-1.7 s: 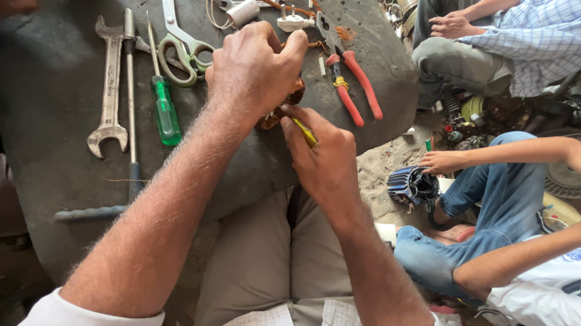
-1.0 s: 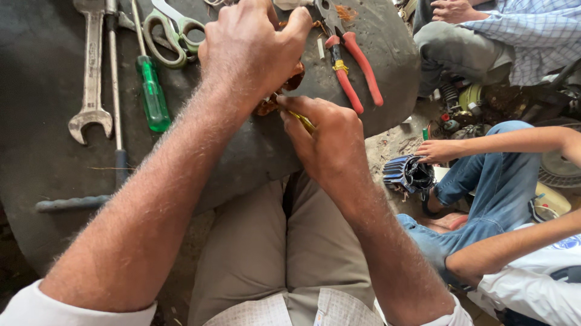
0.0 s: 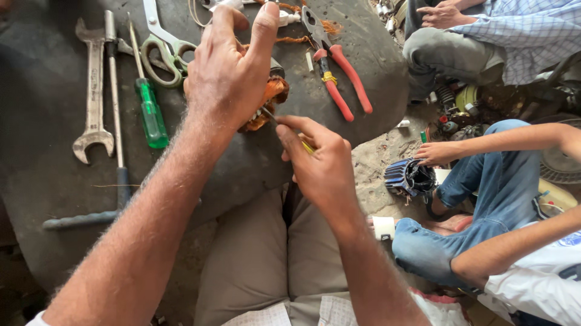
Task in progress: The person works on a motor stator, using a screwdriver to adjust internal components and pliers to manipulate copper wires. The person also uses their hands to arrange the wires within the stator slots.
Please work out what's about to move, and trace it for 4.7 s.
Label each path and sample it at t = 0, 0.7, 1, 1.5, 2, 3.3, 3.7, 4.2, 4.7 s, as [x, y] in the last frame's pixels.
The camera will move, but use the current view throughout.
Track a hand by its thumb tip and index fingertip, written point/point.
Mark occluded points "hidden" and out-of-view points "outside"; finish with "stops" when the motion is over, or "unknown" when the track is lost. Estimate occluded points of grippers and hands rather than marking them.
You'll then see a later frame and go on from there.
copper-wound motor stator: [262, 100] [265, 99] [266, 98] [264, 99] [264, 99] [264, 101] [261, 101] [251, 91] [249, 88]
yellow-handled screwdriver: [296, 137] [294, 136] [294, 137] [294, 139] [294, 138] hidden hidden [274, 117] [277, 122]
left hand: [272, 14]/[243, 25] [282, 20]/[252, 31] [284, 19]/[254, 34] [285, 18]/[255, 38] [288, 20]/[258, 36] [288, 37]/[260, 34] [291, 43]/[261, 35] [275, 32]/[261, 36] [263, 21]/[240, 40]
right hand: [281, 129]/[279, 119] [281, 130]/[276, 124] [282, 129]/[278, 123] [282, 131]/[278, 125] [278, 123]/[275, 114] [268, 115]/[280, 122] [268, 121]/[282, 130] [265, 116]/[295, 140] [277, 126]/[293, 142]

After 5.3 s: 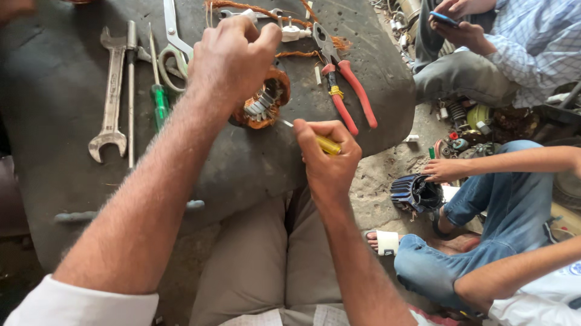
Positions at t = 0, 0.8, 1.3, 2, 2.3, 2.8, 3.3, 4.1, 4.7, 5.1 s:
copper-wound motor stator: [260, 97] [252, 102] [277, 100] [280, 95] [280, 96] [264, 99] [279, 110] stops
yellow-handled screwdriver: [313, 139] [307, 142] [300, 139] [298, 132] [298, 130] [311, 136] [346, 135] [319, 126] [317, 124] [316, 123]
left hand: [267, 33]/[253, 43] [265, 35]/[251, 49] [309, 49]/[280, 42] [308, 33]/[290, 32] [305, 30]/[282, 34] [276, 40]/[261, 53] [314, 66]/[290, 43] [301, 66]/[282, 52] [296, 61]/[283, 58] [293, 58]/[285, 54]
right hand: [300, 124]/[304, 131] [291, 132]/[296, 134] [287, 131]/[294, 135] [285, 126]/[294, 118] [287, 127]/[296, 117] [316, 135]/[317, 128] [358, 113]/[356, 127] [324, 101]/[326, 119] [324, 100]/[323, 118] [322, 100]/[321, 118]

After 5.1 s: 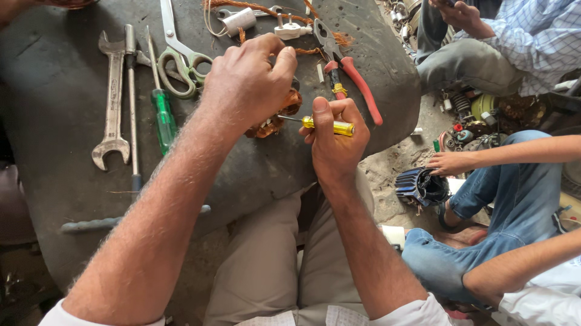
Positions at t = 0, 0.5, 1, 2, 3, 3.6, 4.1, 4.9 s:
yellow-handled screwdriver: [315, 124] [315, 125] [315, 126] [307, 131] [309, 146] [310, 146] [306, 148] [302, 149]
left hand: [290, 55]/[280, 50] [292, 54]/[284, 49] [295, 61]/[286, 54] [297, 55]/[281, 52] [300, 58]/[283, 61] stops
right hand: [321, 100]/[320, 118] [321, 105]/[314, 116] [321, 104]/[314, 118] [292, 116]/[300, 115] [302, 121]/[298, 125] [297, 121]/[299, 121] [290, 124]/[297, 127] [282, 130]/[290, 134]

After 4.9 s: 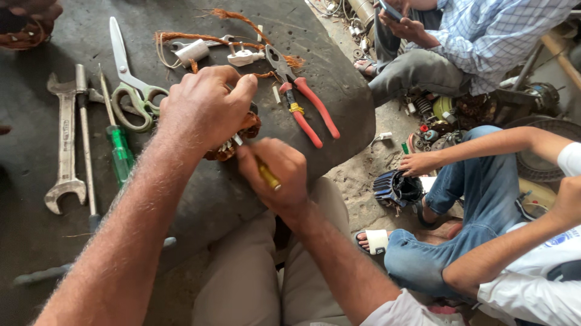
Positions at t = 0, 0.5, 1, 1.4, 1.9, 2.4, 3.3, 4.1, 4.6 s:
left hand: [252, 80]/[237, 83] [249, 79]/[235, 81] [251, 83]/[235, 86] [253, 86]/[237, 88] [252, 84]/[237, 89] [254, 82]/[240, 87] [250, 78]/[236, 81] [235, 73]/[227, 78] [236, 76]/[227, 79]
right hand: [239, 150]/[248, 153] [236, 152]/[244, 154] [254, 142]/[257, 148] [254, 141]/[255, 147] [252, 143]/[253, 145] [244, 149]/[246, 145] [251, 145]/[257, 135] [245, 146]/[258, 141] [247, 148]/[259, 144]

